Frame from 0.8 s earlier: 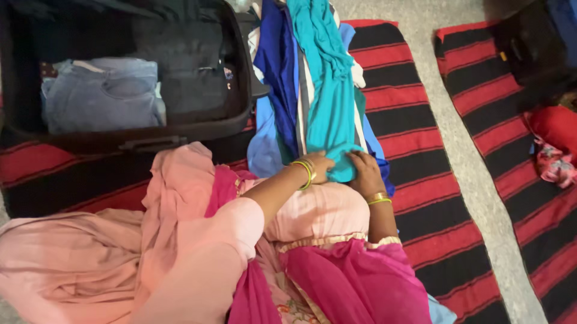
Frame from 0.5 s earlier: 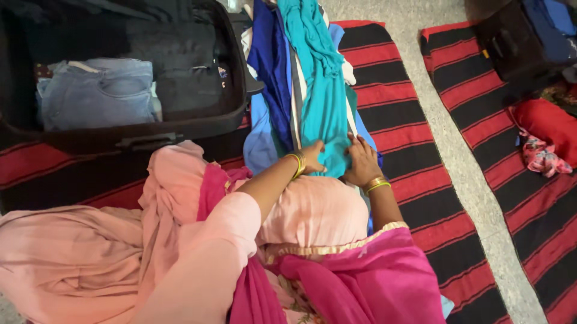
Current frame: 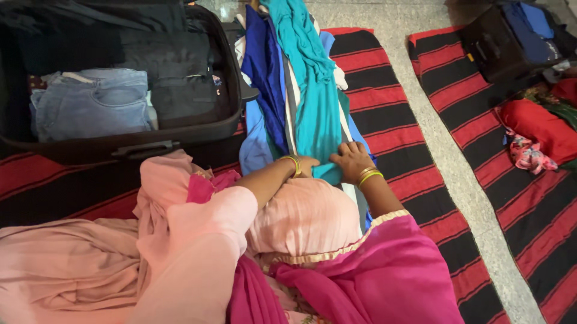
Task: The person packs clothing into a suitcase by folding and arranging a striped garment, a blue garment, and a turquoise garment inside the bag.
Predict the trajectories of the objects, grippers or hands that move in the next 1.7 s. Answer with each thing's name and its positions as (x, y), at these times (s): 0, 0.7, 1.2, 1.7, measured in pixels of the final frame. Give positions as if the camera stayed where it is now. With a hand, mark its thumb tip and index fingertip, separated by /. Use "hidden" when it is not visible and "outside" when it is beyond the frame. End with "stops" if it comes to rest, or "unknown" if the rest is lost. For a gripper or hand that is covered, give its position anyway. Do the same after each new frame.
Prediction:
left hand: (312, 183)/(319, 165) (303, 180)/(305, 174) (306, 180)/(307, 180) (307, 182)/(307, 181)
right hand: (338, 180)/(331, 159) (367, 231)/(367, 216) (343, 193)/(354, 174) (348, 195)/(355, 193)

